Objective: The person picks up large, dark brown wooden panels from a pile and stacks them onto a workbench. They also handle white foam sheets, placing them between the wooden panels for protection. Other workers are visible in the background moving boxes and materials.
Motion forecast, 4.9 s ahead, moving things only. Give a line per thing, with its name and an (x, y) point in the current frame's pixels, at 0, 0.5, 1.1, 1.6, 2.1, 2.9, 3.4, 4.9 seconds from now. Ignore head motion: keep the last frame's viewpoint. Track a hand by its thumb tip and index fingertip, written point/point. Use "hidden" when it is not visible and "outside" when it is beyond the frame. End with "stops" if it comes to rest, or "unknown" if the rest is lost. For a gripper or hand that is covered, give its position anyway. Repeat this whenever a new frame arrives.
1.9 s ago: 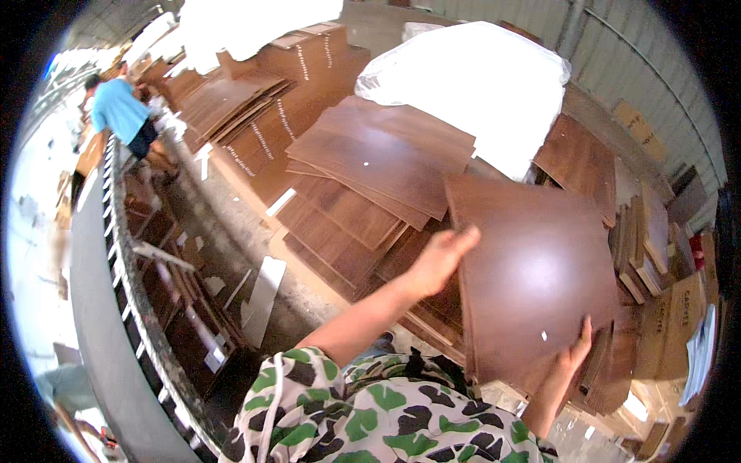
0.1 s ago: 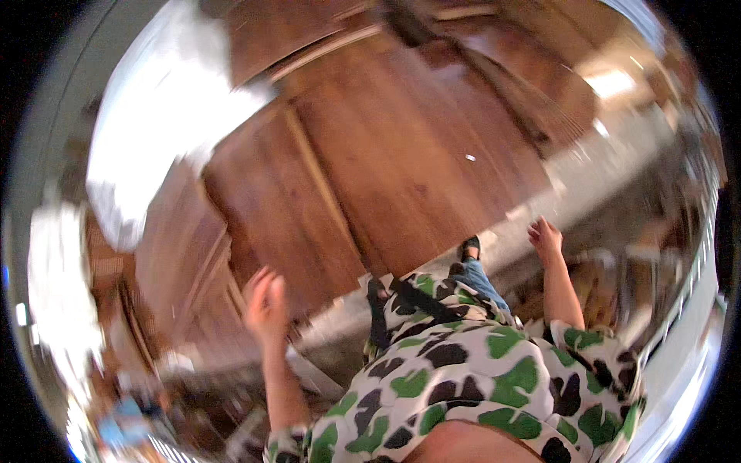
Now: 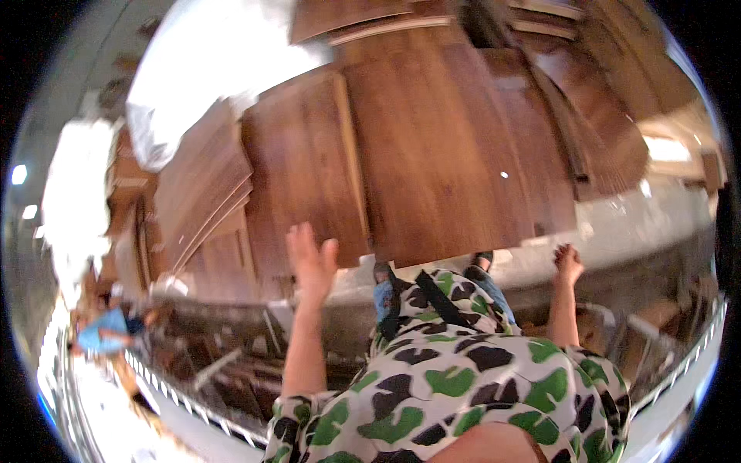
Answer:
wide brown wooden panel: (303, 162) (347, 182) (428, 204) (478, 204) (480, 193) (490, 192) (484, 186) (476, 231)
narrow brown wooden panel: (535, 133) (535, 133) (535, 133) (539, 154) (624, 222) hidden hidden hidden
small brown wooden panel with white sticker: (596, 116) (596, 116) (596, 116) (596, 116) (596, 116) (600, 108) (602, 109) (596, 154)
left hand: (329, 244)/(305, 225) (309, 270)/(297, 270) (346, 238)/(350, 241) (387, 217)/(393, 235) (392, 215)/(392, 216) (415, 224)/(406, 216) (411, 231)/(404, 224) (432, 229)/(431, 224)
right hand: (567, 243)/(561, 246) (402, 234)/(408, 231) (561, 220)/(586, 217) (574, 238)/(572, 239) (643, 283)/(643, 275) (620, 183)/(626, 184) (639, 174)/(632, 183) (615, 239)/(610, 225)

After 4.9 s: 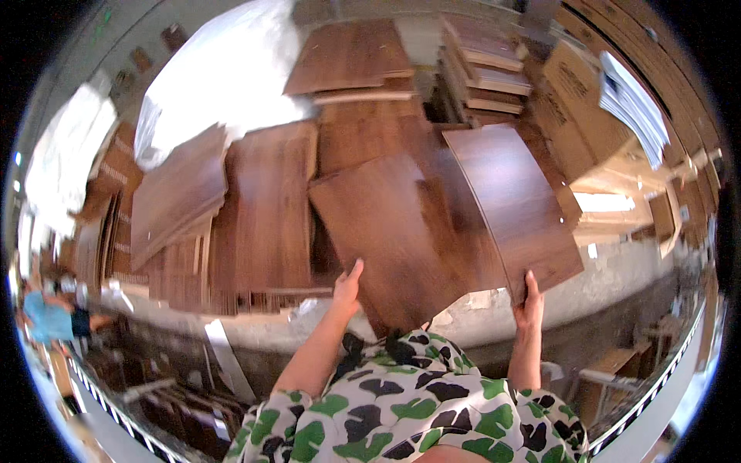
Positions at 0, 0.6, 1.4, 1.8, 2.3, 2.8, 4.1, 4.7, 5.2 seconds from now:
small brown wooden panel with white sticker: (515, 206) (377, 253) (215, 269) (178, 249) (183, 200) (177, 202) (162, 198) (119, 267) (90, 273)
stack of large brown wooden panels: (176, 194) (176, 194) (176, 194) (176, 194) (176, 194) (188, 194) (175, 165) (123, 234) (90, 258)
left hand: (360, 261)/(361, 261) (369, 264)/(373, 263) (179, 310)/(189, 297) (162, 278)/(168, 271) (142, 247)/(143, 252) (145, 214)/(155, 220) (131, 218)/(126, 206) (108, 287)/(113, 284) (90, 309)/(96, 313)
right hand: (532, 272)/(528, 264) (423, 319)/(419, 326) (297, 273)/(311, 248) (210, 204)/(230, 199) (211, 168)/(229, 168) (220, 165)/(247, 157) (232, 186)/(243, 177) (146, 236)/(164, 217) (99, 228)/(109, 217)

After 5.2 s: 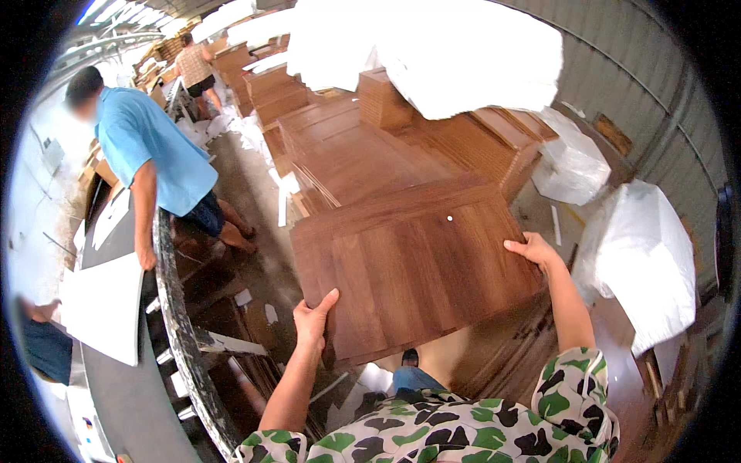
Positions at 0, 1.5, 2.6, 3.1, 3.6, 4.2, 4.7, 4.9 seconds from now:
small brown wooden panel with white sticker: (428, 272) (406, 199) stops
stack of large brown wooden panels: (405, 214) (372, 174) stops
shorter white foam strip: hidden hidden (492, 199) (498, 202) (469, 181) (422, 131) hidden hidden
long white foam strip: hidden hidden hidden hidden (604, 296) (464, 160) (264, 220) (258, 252)
left hand: (335, 292)/(326, 293) (303, 213)/(300, 214) (502, 242)/(495, 234) (523, 250)/(512, 244) (489, 229)/(484, 228) (446, 195)/(462, 206) (311, 236)/(294, 249) (289, 271)/(281, 283)
right hand: (507, 246)/(512, 241) (458, 45)/(460, 41) (609, 269)/(615, 270) (633, 257)/(638, 253) (588, 315)/(585, 311) (471, 259)/(465, 245) (455, 239)/(455, 241) (428, 233)/(429, 233)

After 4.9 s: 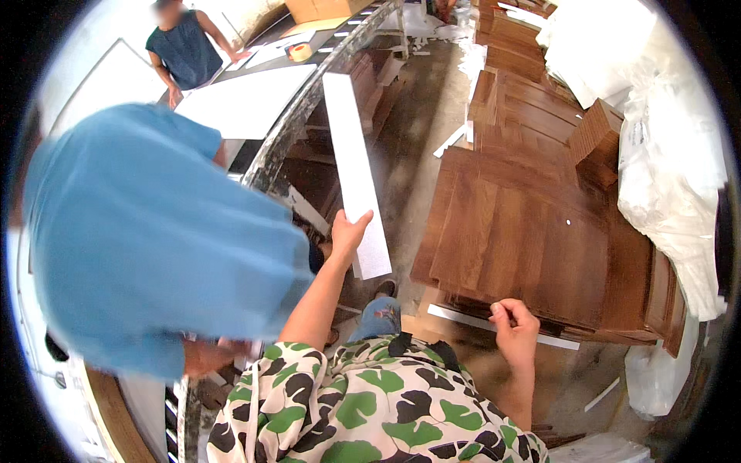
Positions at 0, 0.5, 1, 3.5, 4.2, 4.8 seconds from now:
long white foam strip: (355, 174) (360, 117) (373, 86) outside outside outside
wide white foam sheet: hidden hidden hidden outside outside (448, 6)
left hand: (368, 213)/(355, 215) (358, 152)/(350, 151) (365, 118)/(358, 115) outside outside outside
right hand: (497, 307)/(500, 306) (528, 238)/(542, 236) (535, 240)/(542, 246) unknown

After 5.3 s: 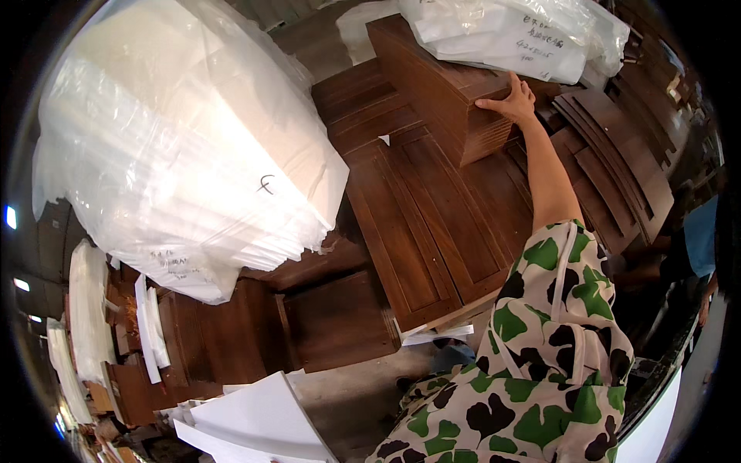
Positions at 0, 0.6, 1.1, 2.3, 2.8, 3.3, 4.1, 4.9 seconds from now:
long white foam strip: (232, 448) (250, 437) (261, 452) outside outside hidden hidden hidden
wide white foam sheet: (261, 417) (262, 399) (273, 410) outside outside hidden hidden hidden
brown framed cabinet door: (440, 64) (437, 68) (467, 119) hidden hidden hidden outside outside
brown framed cabinet door: hidden hidden (436, 127) hidden hidden hidden hidden outside
left hand: (284, 449)/(279, 442) (285, 449)/(285, 441) (289, 459)/(294, 449) outside outside unknown
right hand: (478, 104)/(510, 70) (463, 108)/(472, 115) (505, 165)/(493, 161) unknown

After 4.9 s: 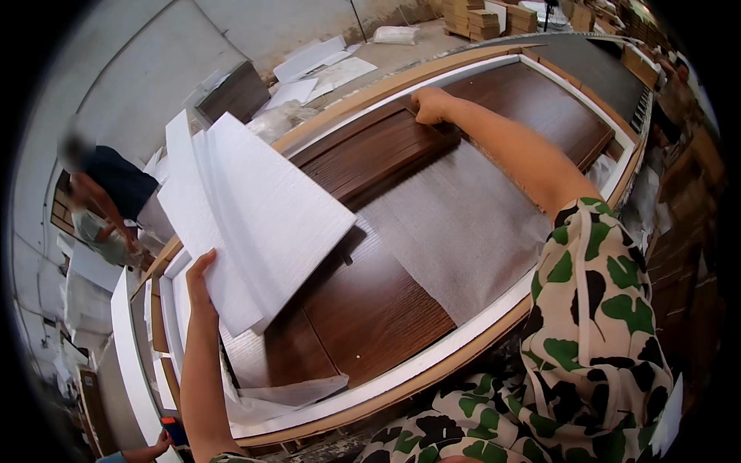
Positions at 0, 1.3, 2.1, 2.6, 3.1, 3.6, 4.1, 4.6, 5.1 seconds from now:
shorter white foam strip: hidden hidden (200, 413) (111, 348) (131, 318) (125, 333) (282, 173) (492, 121) (544, 239)
long white foam strip: (203, 226) (95, 355) (146, 344) (131, 374) (149, 351) (128, 354) (164, 244) (328, 236) (333, 243)
wide white foam sheet: (278, 208) (128, 294) (167, 327) (196, 362) (189, 358) (172, 344) stops
brown framed cabinet door: (370, 156) (362, 297) (349, 317) stops
brown framed cabinet door: (388, 176) (290, 207) stops
left hand: (213, 253)/(224, 252) (113, 364)/(111, 362) (177, 369)/(161, 358) (137, 384)/(147, 377) (154, 360)/(162, 355) (134, 360)/(145, 350) (182, 283)/(179, 260) (244, 319)/(247, 284) (248, 309)/(253, 287)
right hand: (420, 118)/(421, 108) (362, 287)/(341, 256) (196, 317)/(206, 303) (219, 346)/(239, 346) (212, 354)/(233, 349) (187, 349)/(184, 325) (261, 142)/(266, 154) (558, 143)/(542, 119) (606, 203)/(579, 182)

